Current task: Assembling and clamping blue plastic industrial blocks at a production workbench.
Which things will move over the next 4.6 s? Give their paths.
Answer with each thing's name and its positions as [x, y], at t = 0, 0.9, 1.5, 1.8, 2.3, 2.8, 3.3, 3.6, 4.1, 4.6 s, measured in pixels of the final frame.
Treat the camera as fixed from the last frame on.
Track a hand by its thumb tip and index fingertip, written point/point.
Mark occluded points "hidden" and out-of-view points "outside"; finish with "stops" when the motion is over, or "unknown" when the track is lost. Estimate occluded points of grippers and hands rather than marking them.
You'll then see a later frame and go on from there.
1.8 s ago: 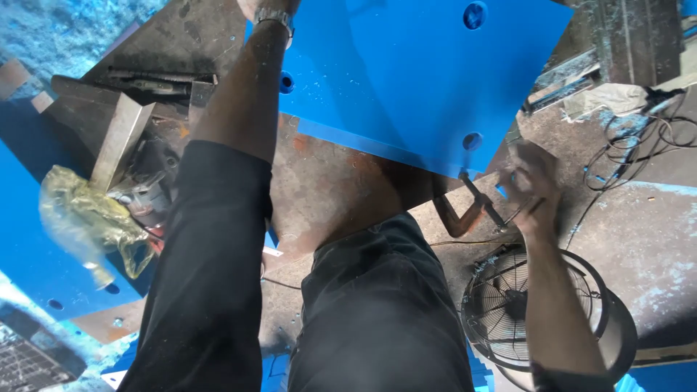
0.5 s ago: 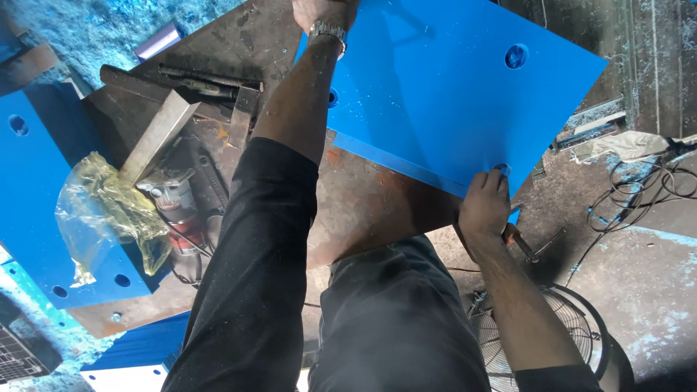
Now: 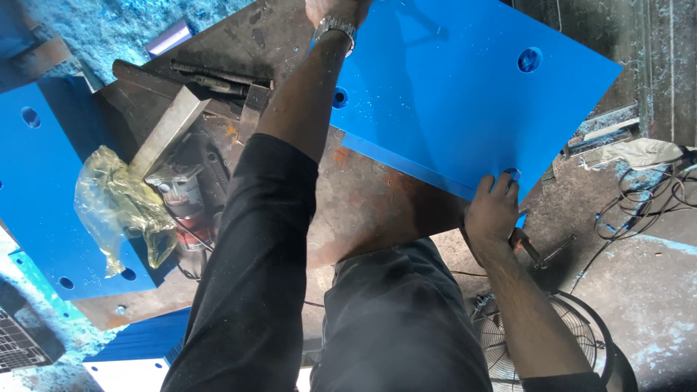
right hand: [473, 198]/[493, 180] [472, 210]/[491, 190] [466, 204]/[486, 184] [468, 201]/[488, 177] [471, 197]/[491, 174] [472, 209]/[487, 192] [472, 212]/[489, 194] [471, 207]/[488, 189] [472, 201]/[489, 182] [469, 194]/[494, 176]

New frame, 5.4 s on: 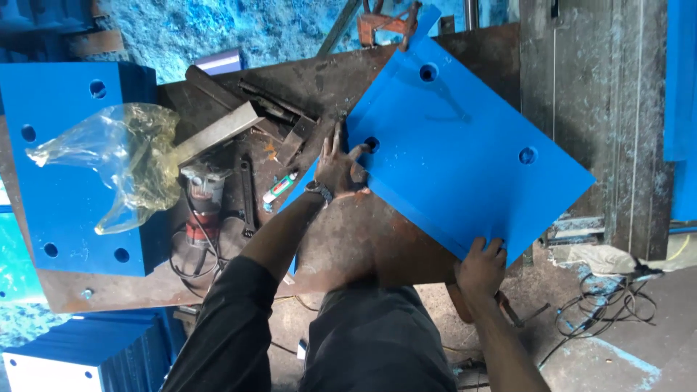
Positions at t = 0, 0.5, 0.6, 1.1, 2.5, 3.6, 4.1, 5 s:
blue plastic plate with four holes: [469, 155] [477, 176] [478, 175] [482, 175] outside stops
left hand: [371, 189]/[366, 147] [369, 181]/[374, 146] [375, 172]/[371, 134] [434, 68]/[395, 43] outside outside outside outside
right hand: [461, 262]/[482, 247] [463, 268]/[484, 256] [463, 269]/[483, 256] [465, 263]/[486, 255] outside outside outside outside/[689, 266]

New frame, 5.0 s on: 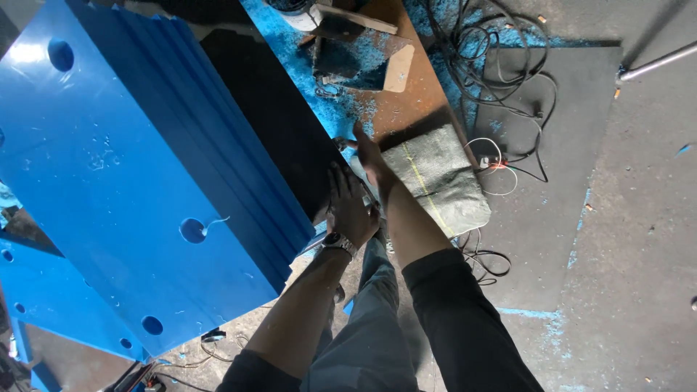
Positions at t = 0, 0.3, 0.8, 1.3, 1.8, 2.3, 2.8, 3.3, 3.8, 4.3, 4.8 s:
blue plastic plate with four holes: [60, 299] [60, 299] [60, 299] [60, 299] [60, 299] [60, 299] [60, 299] [35, 143] [70, 146] [79, 135] [65, 124]
left hand: [374, 207]/[348, 170] [380, 203]/[357, 170] [412, 211]/[409, 189] [231, 344]/[238, 320] [94, 363]/[103, 355] [3, 335]/[10, 327] outside outside outside outside outside
right hand: [358, 120]/[354, 129] [358, 118]/[353, 124] [440, 148]/[431, 146] [333, 276]/[347, 276] [118, 347]/[126, 336] [27, 344]/[37, 331] outside [15, 238]/outside [36, 231]/[8, 200] [15, 215]/outside [16, 208]/outside

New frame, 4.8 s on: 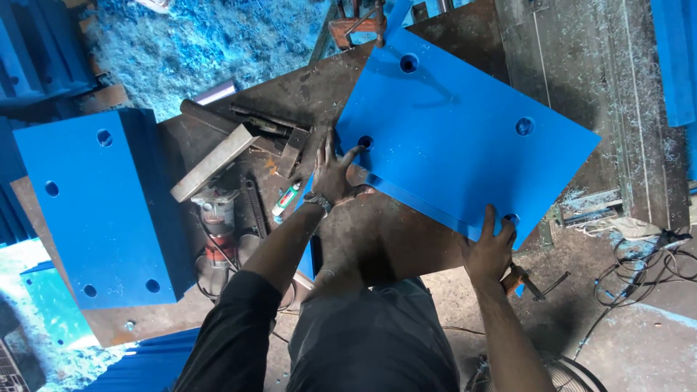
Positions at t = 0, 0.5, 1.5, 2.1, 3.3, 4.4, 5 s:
blue plastic plate with four holes: [463, 138] [468, 134] [457, 136] [452, 133] [451, 124] stops
right hand: [460, 235]/[490, 207] [468, 232]/[492, 203] [463, 234]/[489, 203] [466, 231]/[489, 198] [463, 224]/[488, 193] stops

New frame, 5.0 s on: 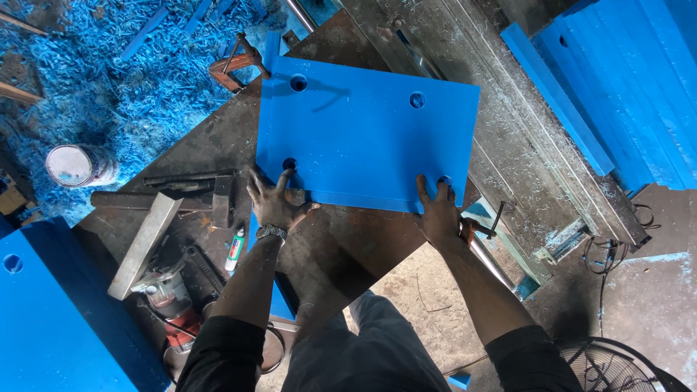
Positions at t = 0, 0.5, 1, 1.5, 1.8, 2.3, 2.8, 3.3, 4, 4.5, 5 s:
blue plastic plate with four holes: [366, 133] [366, 130] [364, 129] [363, 128] [363, 129] [362, 127] [357, 124] [353, 120] [299, 65] [299, 65] hidden
dark metal sliding saw table: [236, 242] [236, 239] [234, 239] [234, 240] [235, 241] [232, 236] [232, 236] [226, 242] [185, 178] [185, 178] hidden
left hand: [313, 205]/[289, 169] [313, 203]/[288, 169] [312, 201]/[287, 166] [311, 202]/[286, 167] [311, 201]/[286, 166] [305, 198]/[284, 163] [305, 195]/[280, 160] [293, 194]/[271, 159] [336, 275]/[333, 261] [421, 364]/[425, 355] [507, 370]/[508, 358]
right hand: [415, 213]/[420, 177] [414, 211]/[419, 175] [413, 210]/[418, 173] [411, 207]/[418, 170] [412, 207]/[418, 170] [408, 208]/[414, 171] [406, 200]/[411, 164] [391, 207]/[400, 176] [382, 376]/[380, 380] [373, 366]/[368, 364] [436, 380]/[430, 376]

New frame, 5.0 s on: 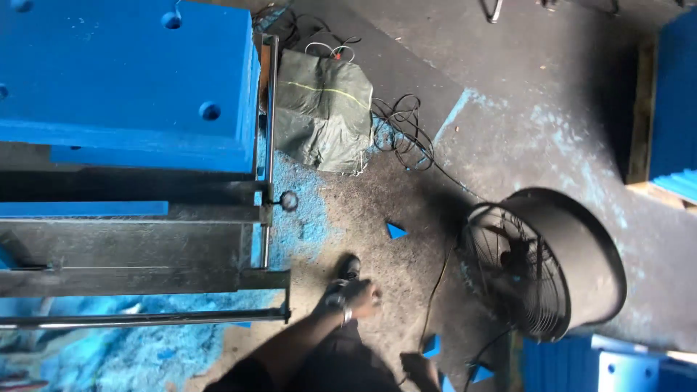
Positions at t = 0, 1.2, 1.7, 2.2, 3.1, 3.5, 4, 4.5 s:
left hand: [385, 305]/[378, 295] [307, 80]/[301, 85] [317, 89]/[307, 95] [356, 52]/[344, 58] [409, 53]/[409, 69] [409, 48]/[410, 61] [410, 46]/[412, 56] [412, 37]/[414, 45]
right hand: [407, 349]/[405, 348] [471, 47]/[469, 53] [458, 44]/[459, 54] [409, 0]/[408, 9] outside outside outside outside

